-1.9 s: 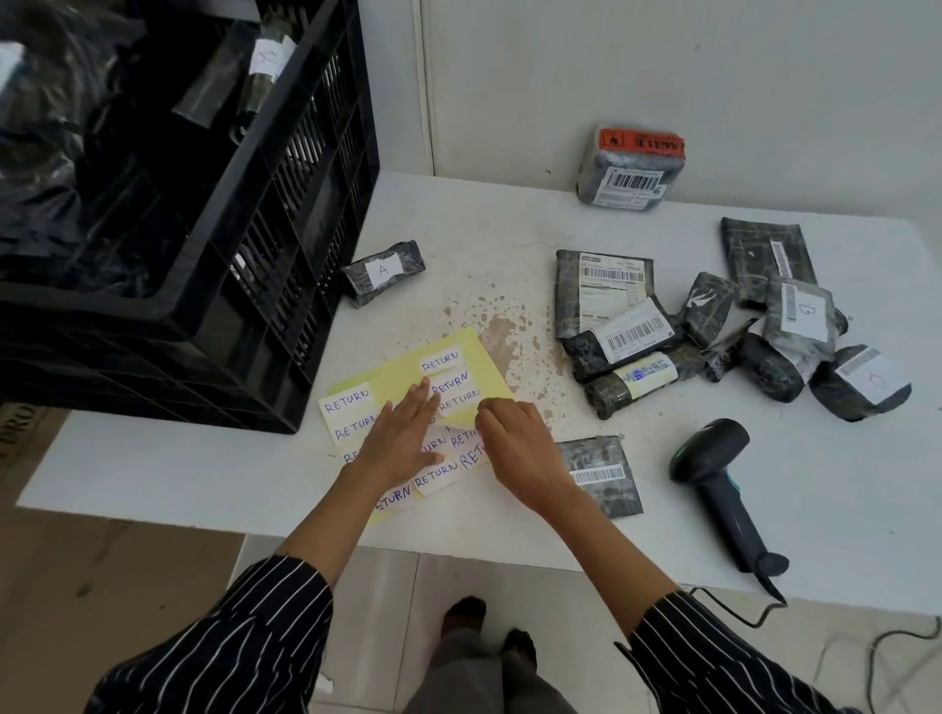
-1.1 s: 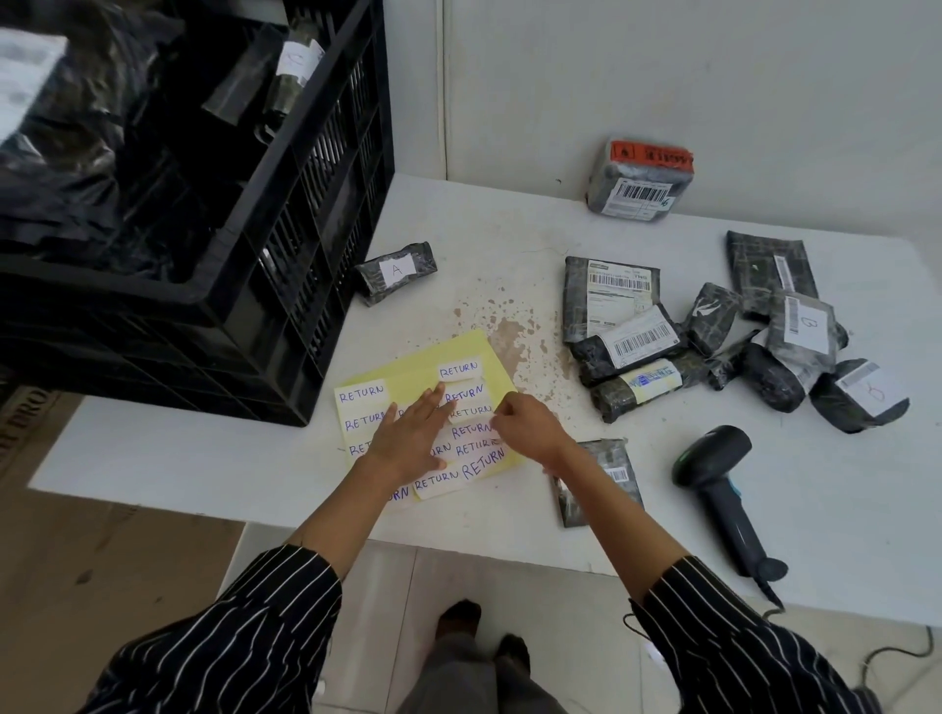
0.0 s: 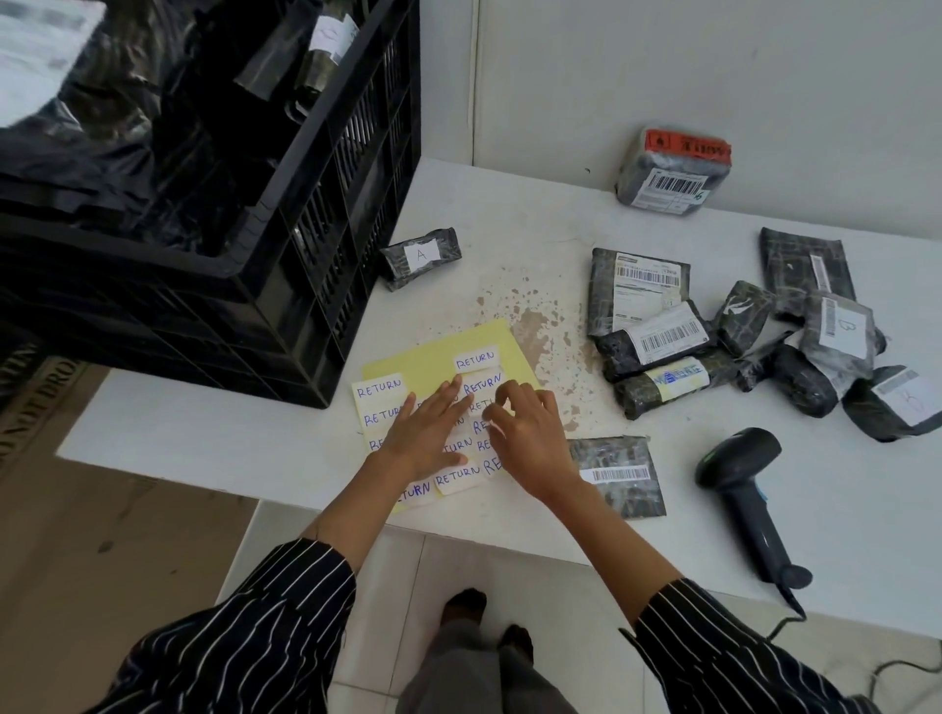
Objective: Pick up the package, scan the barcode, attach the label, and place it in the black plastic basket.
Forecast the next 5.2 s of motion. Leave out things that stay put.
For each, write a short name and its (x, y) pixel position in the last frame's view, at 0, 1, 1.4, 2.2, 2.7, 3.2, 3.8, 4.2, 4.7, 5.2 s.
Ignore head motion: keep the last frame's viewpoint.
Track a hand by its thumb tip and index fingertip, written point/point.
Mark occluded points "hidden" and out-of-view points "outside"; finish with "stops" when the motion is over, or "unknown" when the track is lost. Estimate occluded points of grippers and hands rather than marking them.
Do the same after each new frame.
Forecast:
white handwritten RETURN label: (484, 425) (488, 429) (492, 427) (495, 434) (497, 427) (497, 417) (505, 400) (600, 452) (619, 497) (617, 495)
left hand: (466, 454)/(469, 386) (468, 451)/(470, 386) (478, 417)/(472, 411) (482, 422)/(473, 428) (479, 418)/(471, 424) (473, 412)/(470, 408) (475, 439)/(493, 367) (477, 440)/(498, 367) (584, 571)/(599, 510) (577, 552)/(597, 511)
right hand: (503, 433)/(494, 419) (495, 438)/(491, 433) (494, 432)/(489, 427) (497, 446)/(488, 431) (498, 439)/(494, 442) (508, 449)/(504, 430) (524, 395)/(528, 408) (620, 437)/(623, 450) (635, 483)/(638, 492) (608, 481)/(644, 471)

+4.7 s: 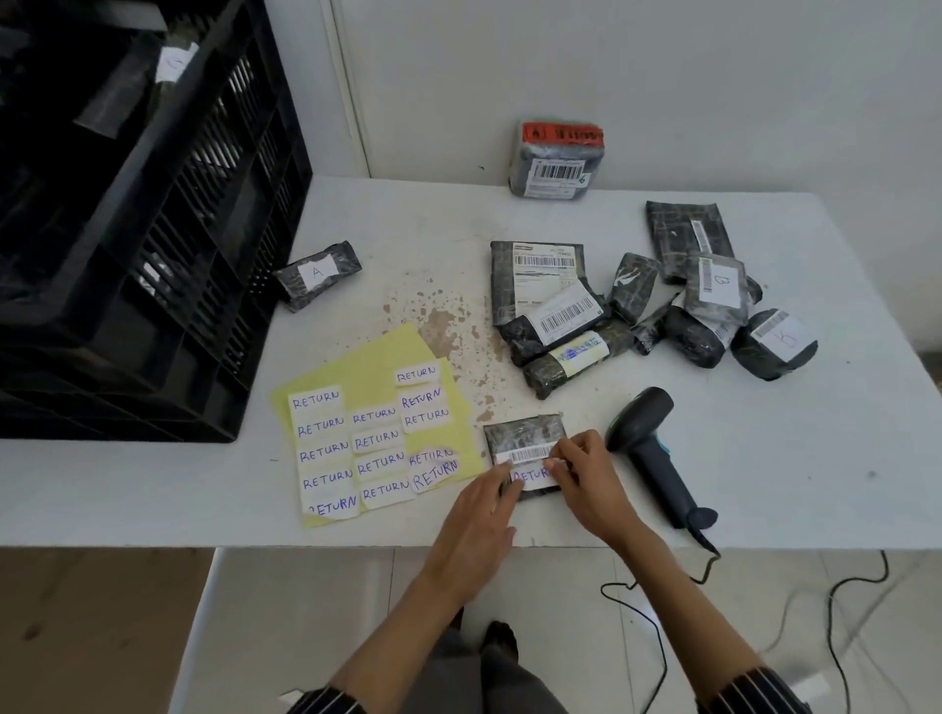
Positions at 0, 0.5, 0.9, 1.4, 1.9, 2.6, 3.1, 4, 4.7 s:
flat square gray package with barcode: (527, 453) (526, 454) (528, 454) (531, 457) (512, 409) (88, 62) outside outside outside
white handwritten RETURN label: (533, 476) (533, 474) (533, 472) (530, 472) (507, 426) (90, 89) outside outside outside
left hand: (513, 553)/(519, 491) (508, 536)/(523, 493) (502, 523)/(510, 504) (507, 510)/(514, 462) (453, 440)/(466, 418) outside outside (207, 134)/(218, 130) (315, 294)/(278, 287)
right hand: (551, 459)/(555, 467) (525, 461)/(559, 446) (556, 468)/(563, 444) (562, 463)/(571, 443) (543, 410)/(539, 407) (101, 42)/(114, 34) outside (299, 186)/(287, 185) (346, 264)/(362, 258)

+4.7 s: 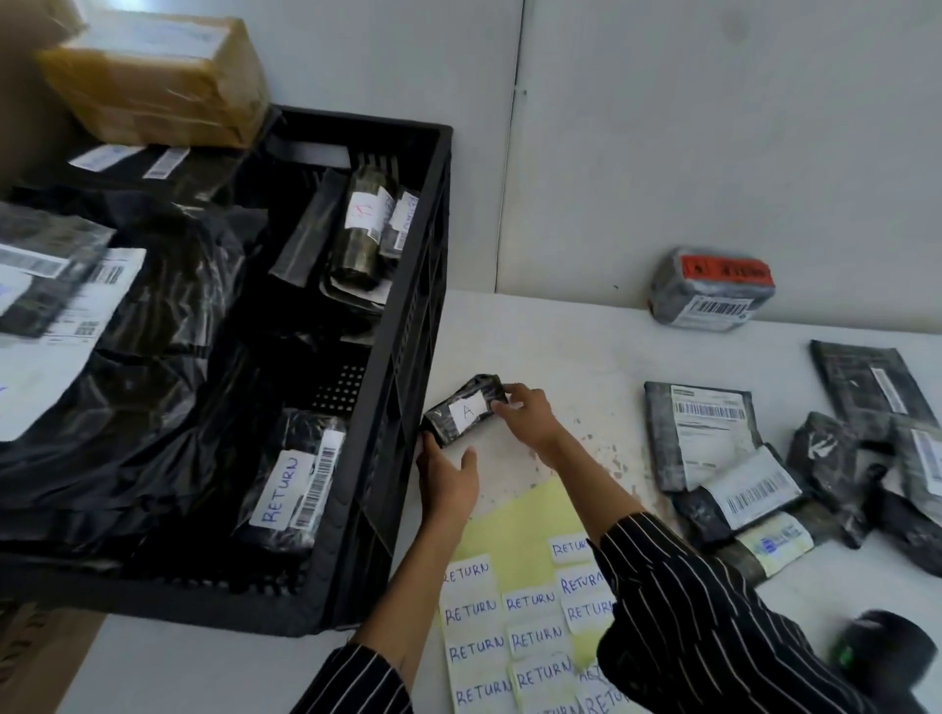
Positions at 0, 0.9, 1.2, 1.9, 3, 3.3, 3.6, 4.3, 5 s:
small black wrapped package marked A: (465, 411) (768, 627) (839, 695) (758, 647) (783, 636) (778, 633) (775, 633) (761, 659) (758, 658)
black handheld barcode scanner: (883, 665) (883, 665) (883, 665) outside outside outside outside (899, 675) (924, 702)
left hand: (469, 445)/(422, 426) (697, 635)/(688, 593) (791, 672)/(744, 642) (719, 651)/(721, 633) (736, 649)/(745, 634) (734, 646)/(740, 631) (730, 644)/(741, 633) (717, 659)/(698, 667) (581, 694)/(558, 584)
right hand: (491, 401)/(502, 389) (818, 665)/(855, 639) outside/(909, 692) outside outside outside outside (872, 691)/(909, 683) (626, 663)/(619, 644)

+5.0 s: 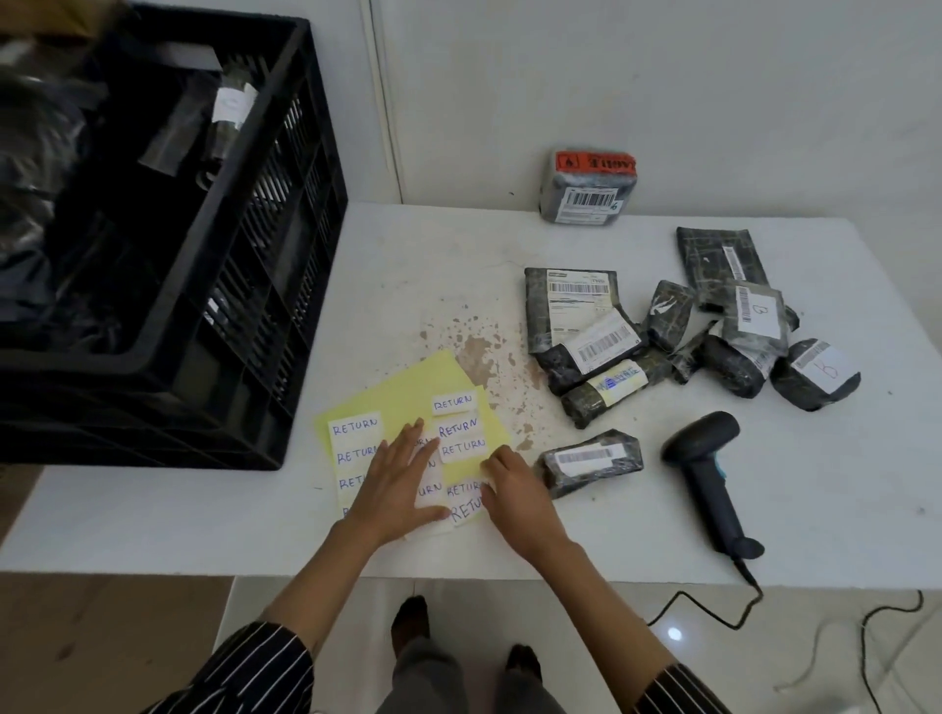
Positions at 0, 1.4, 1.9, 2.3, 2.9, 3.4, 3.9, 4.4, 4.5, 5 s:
small black wrapped package marked A: (590, 461) (590, 461) (590, 461) (590, 461) (590, 461) (589, 462) (581, 473) (587, 459) (575, 441) (360, 235)
white handwritten RETURN label: (468, 508) (471, 499) (466, 502) (557, 481) (591, 461) (589, 467) (579, 474) (586, 462) (574, 444) (344, 226)
left hand: (452, 503)/(436, 428) (449, 539)/(461, 482) (454, 521)/(461, 472) (465, 494)/(471, 431) (552, 502)/(576, 466) (542, 504)/(563, 477) (547, 475)/(531, 434) (554, 422)/(540, 423) (533, 401)/(521, 403) (350, 224)/(289, 203)
right hand: (487, 476)/(486, 467) (487, 473)/(490, 462) (483, 496)/(487, 499) (561, 479)/(574, 475) (588, 458)/(600, 451) (609, 446)/(606, 420) (597, 471)/(614, 468) (620, 441)/(625, 451) (619, 426)/(615, 432) (421, 253)/(434, 264)

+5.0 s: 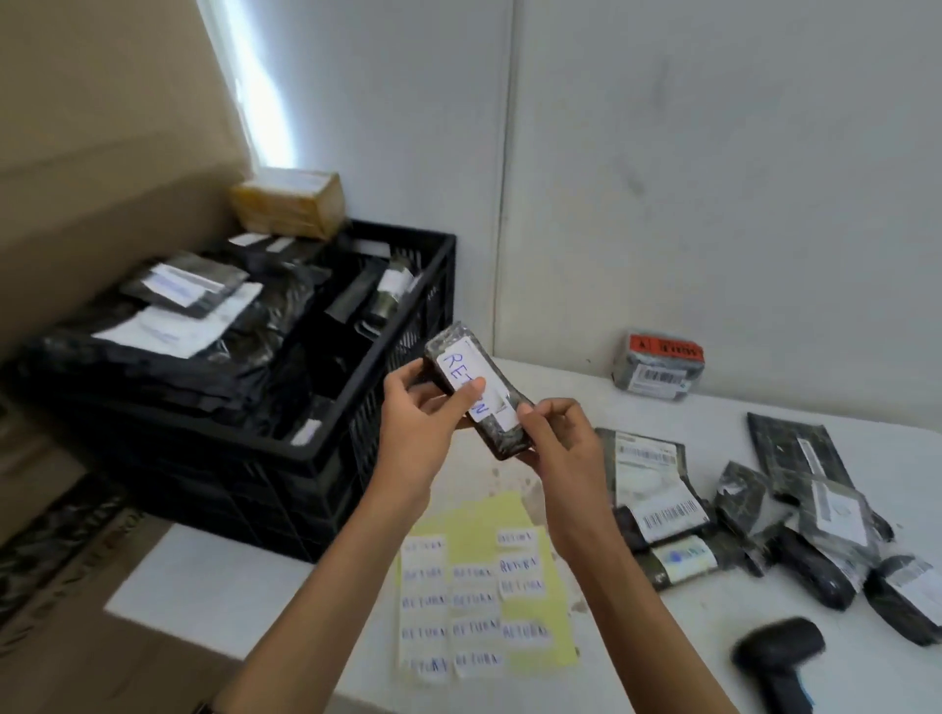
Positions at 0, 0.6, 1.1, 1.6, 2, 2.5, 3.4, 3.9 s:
small black wrapped package marked A: (478, 390) (356, 245) (376, 251) (372, 262) stops
long black package with large white barcode label: (662, 517) (662, 517) (662, 517) (662, 517) (662, 517) (653, 518) (661, 569) (674, 553)
white handwritten RETURN label: (469, 383) (357, 230) (377, 242) (377, 256) stops
left hand: (474, 382)/(434, 361) (348, 218)/(349, 231) (387, 285)/(388, 250) (446, 242)/(446, 231) (584, 411)/(579, 414) (622, 524)/(617, 530) (608, 564)/(603, 559) (639, 596)/(628, 579)
right hand: (520, 409)/(529, 419) (384, 294)/(402, 271) (390, 299)/(406, 271) (445, 305)/(447, 291) (622, 470)/(620, 469) (687, 500)/(703, 508) (763, 707)/(793, 705) (737, 685)/(754, 690)

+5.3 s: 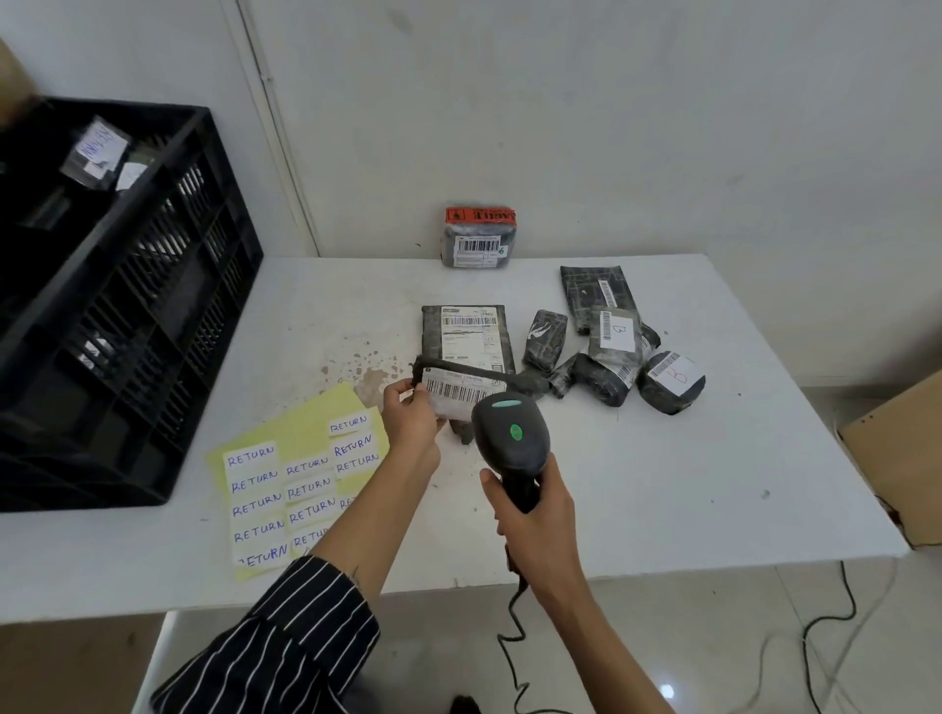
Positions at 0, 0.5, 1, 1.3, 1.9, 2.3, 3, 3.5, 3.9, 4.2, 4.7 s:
long black package with large white barcode label: (465, 389) (471, 378) (462, 380) (459, 381) (451, 383) (450, 375) (453, 379) (470, 471) stops
black handheld barcode scanner: (515, 464) (497, 470) (472, 466) (464, 467) (455, 465) (456, 458) (474, 458) (581, 469) (583, 477) stops
left hand: (419, 389)/(417, 384) (428, 388)/(423, 383) (418, 387)/(412, 383) (416, 389)/(411, 383) (409, 390)/(407, 384) (407, 380)/(406, 377) (411, 384)/(411, 382) (424, 477)/(426, 473) (357, 472)/(351, 443) (334, 500)/(306, 440) (333, 501)/(332, 441)
right hand: (482, 473)/(504, 469) (466, 485)/(482, 473) (446, 484)/(462, 468) (440, 484)/(456, 469) (431, 482)/(445, 467) (430, 476)/(445, 464) (445, 472)/(462, 469) (557, 487)/(589, 482) (528, 480)/(552, 448) (356, 475)/(357, 470) (351, 466)/(354, 473)

